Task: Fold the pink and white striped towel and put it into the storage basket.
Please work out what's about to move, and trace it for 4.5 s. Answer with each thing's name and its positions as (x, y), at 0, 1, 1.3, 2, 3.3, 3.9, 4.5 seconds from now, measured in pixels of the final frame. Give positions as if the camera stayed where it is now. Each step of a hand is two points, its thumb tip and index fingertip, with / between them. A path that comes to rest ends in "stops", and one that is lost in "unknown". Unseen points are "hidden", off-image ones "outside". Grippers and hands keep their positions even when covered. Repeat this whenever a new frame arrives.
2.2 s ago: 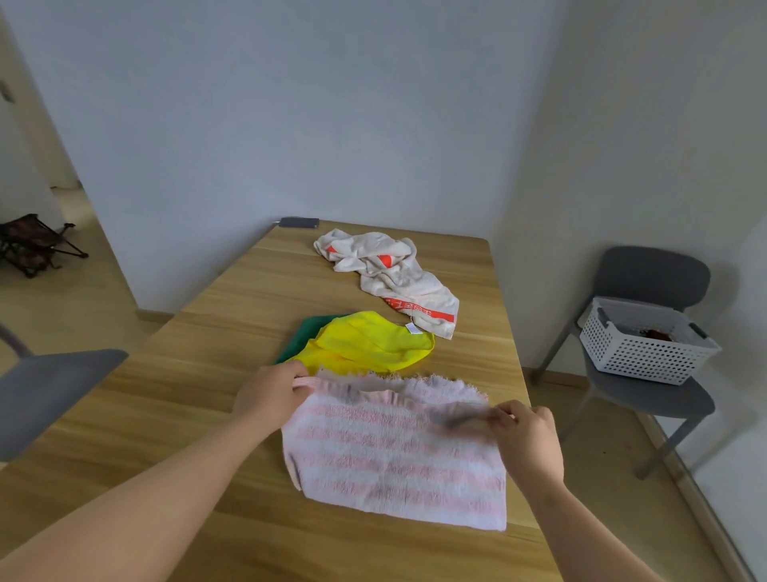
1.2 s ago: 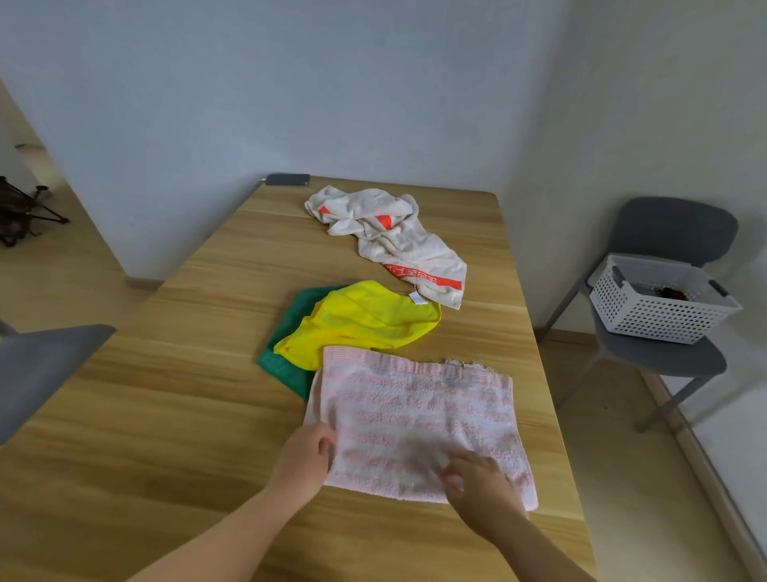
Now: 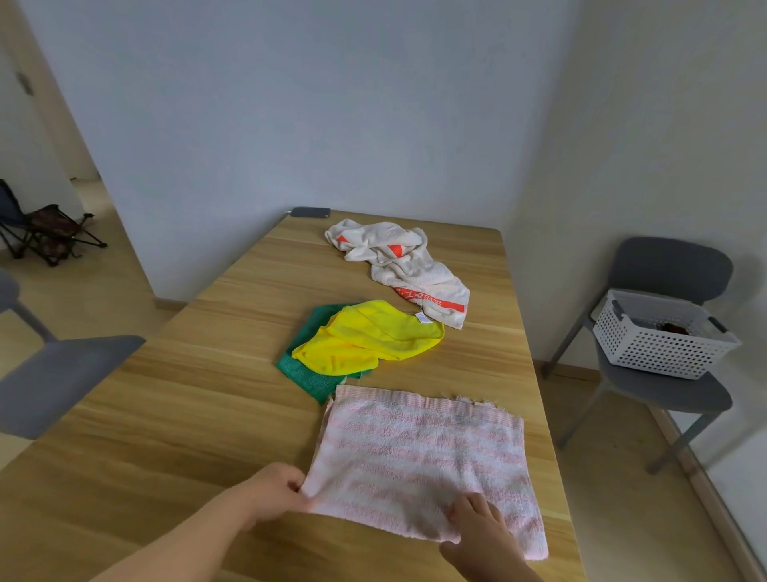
pink and white striped towel: (423, 462) (423, 471) (417, 473) (443, 463) (466, 487) (462, 475) (438, 474)
left hand: (310, 502)/(305, 502) (329, 455)/(324, 468) (328, 452)/(324, 456) (373, 438)/(369, 397) (488, 446)/(501, 414) (429, 527)/(434, 511) (363, 550)/(383, 530)
right hand: (439, 531)/(439, 498) (447, 511)/(446, 515) (447, 508)/(443, 510) (404, 507)/(420, 442) (506, 511)/(498, 502) (496, 529)/(482, 498) (482, 570)/(472, 577)

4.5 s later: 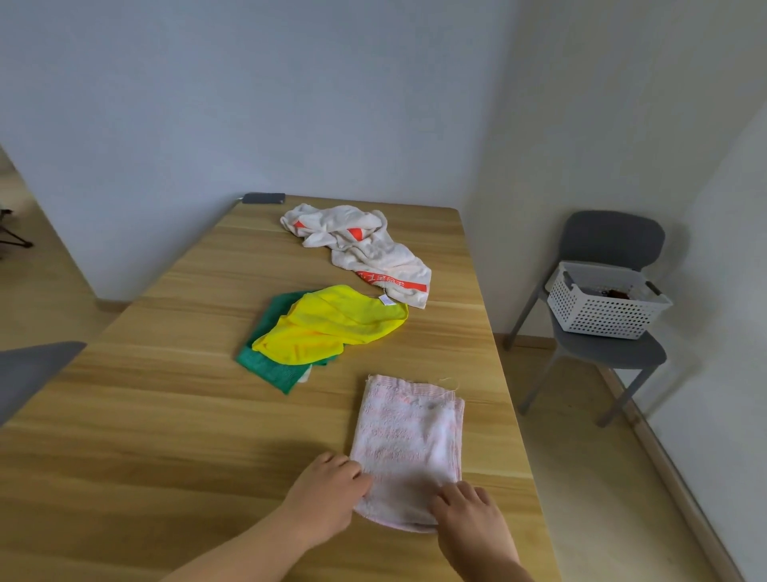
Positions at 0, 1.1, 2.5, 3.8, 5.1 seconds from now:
pink and white striped towel: (407, 450) (406, 456) (393, 461) (434, 525) (714, 369)
left hand: (338, 533)/(357, 511) (374, 463)/(375, 439) (360, 452)/(346, 453) (388, 497)/(390, 510) (669, 344)/(660, 346)
right hand: (453, 534)/(445, 543) (441, 472)/(437, 473) (440, 468)/(448, 452) (473, 532)/(479, 540) (752, 379)/(745, 377)

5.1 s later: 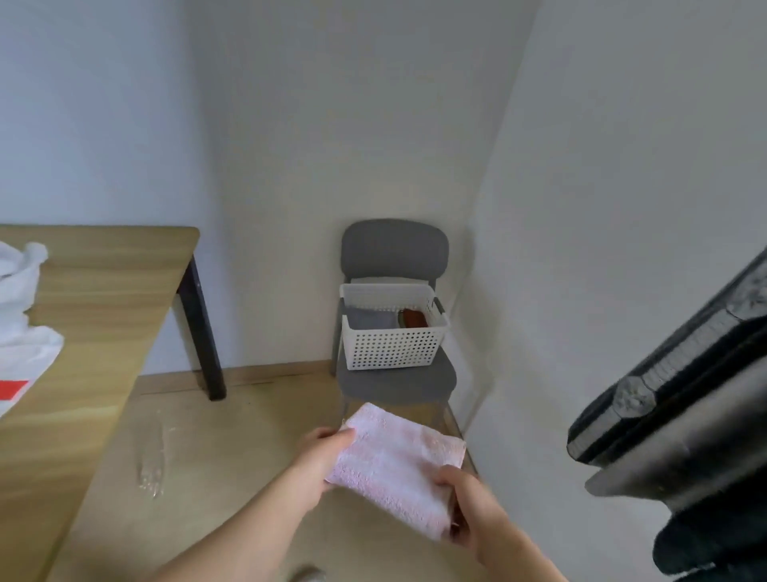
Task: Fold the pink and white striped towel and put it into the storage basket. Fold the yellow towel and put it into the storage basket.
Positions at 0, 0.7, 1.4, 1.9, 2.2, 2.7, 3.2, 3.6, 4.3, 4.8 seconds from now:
pink and white striped towel: (398, 466) (403, 285) (364, 313) (363, 322) (364, 315) stops
left hand: (353, 433)/(349, 434) (373, 275)/(360, 279) (347, 296)/(346, 297) (344, 296)/(344, 294) (333, 280)/(336, 280) (330, 321)/(332, 318) (187, 535)/(192, 526) outside outside outside
right hand: (431, 482)/(427, 477) (415, 292)/(416, 290) (365, 312)/(368, 327) (379, 322)/(376, 331) (381, 305)/(379, 300) (370, 324)/(367, 323) (280, 520)/(275, 525) outside outside outside

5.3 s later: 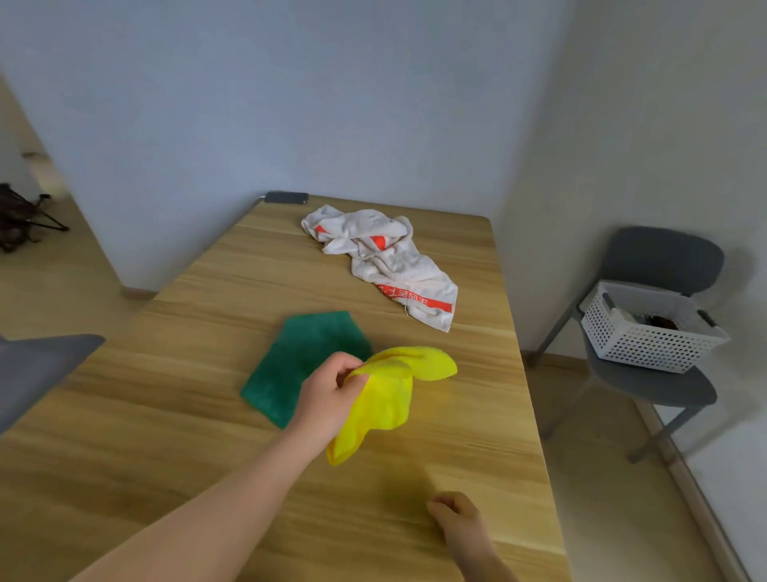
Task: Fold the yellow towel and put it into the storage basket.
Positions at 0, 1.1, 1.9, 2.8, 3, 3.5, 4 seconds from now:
yellow towel: (381, 394) (416, 492) (411, 475) (394, 448) (393, 410) (412, 348) (426, 319)
left hand: (363, 375)/(365, 370) (436, 467)/(426, 452) (398, 444)/(404, 369) (359, 381)/(337, 377) (343, 345)/(340, 359) (350, 274)/(355, 260) (364, 229)/(372, 228)
right hand: (424, 508)/(427, 509) (451, 485)/(440, 469) (443, 463)/(445, 448) (488, 433)/(476, 432) (486, 391)/(476, 405) (532, 336)/(545, 313) (511, 287)/(517, 265)

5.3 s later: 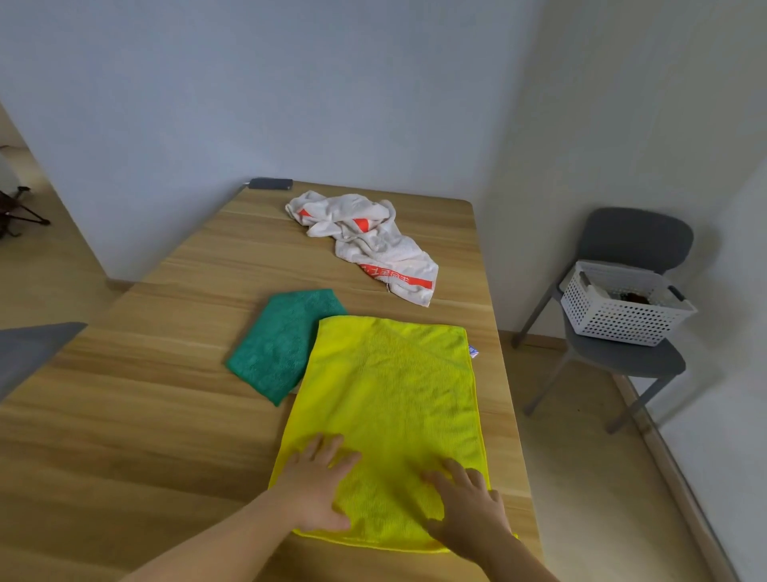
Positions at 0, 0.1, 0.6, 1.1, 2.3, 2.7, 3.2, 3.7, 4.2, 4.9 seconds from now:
yellow towel: (389, 420) (390, 421) (387, 420) (394, 450) (396, 418) (396, 448) (395, 449) (395, 449) (395, 459) (396, 460)
left hand: (348, 516)/(360, 446) (348, 520)/(360, 453) (333, 545)/(335, 508) (319, 516)/(315, 504) (352, 462)/(356, 451) (311, 439)/(308, 421) (299, 454)/(292, 450) (306, 434)/(307, 435) (309, 442)/(302, 433) (324, 387)/(319, 382)
right hand: (421, 516)/(416, 467) (423, 522)/(421, 468) (425, 540)/(420, 522) (438, 547)/(441, 544) (425, 472)/(418, 468) (491, 478)/(493, 463) (497, 487)/(491, 498) (501, 495)/(496, 506) (492, 487)/(498, 481) (479, 422)/(491, 407)

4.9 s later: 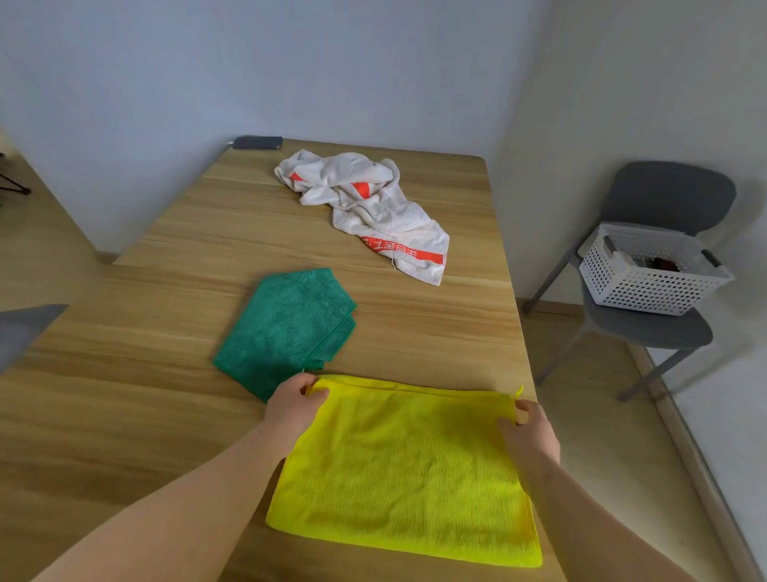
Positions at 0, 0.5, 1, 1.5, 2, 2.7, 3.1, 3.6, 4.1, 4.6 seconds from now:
yellow towel: (407, 464) (407, 463) (406, 454) (405, 453) (403, 466) (419, 471) (421, 460) (424, 493) (424, 483) (410, 479)
left hand: (325, 385)/(319, 378) (320, 369)/(318, 369) (330, 387)/(302, 365) (314, 438)/(309, 441) (369, 398)/(366, 379) (385, 464)/(389, 460) (360, 495)/(386, 473) (379, 442)/(378, 435) (370, 454)/(381, 451) (351, 460)/(372, 428)
right hand: (500, 421)/(512, 402) (514, 399)/(508, 403) (493, 406)/(507, 373) (492, 466)/(514, 456) (471, 497)/(456, 473) (440, 515)/(446, 468) (446, 524)/(436, 499) (452, 521)/(462, 494) (456, 490)/(471, 438) (455, 481)/(431, 445)

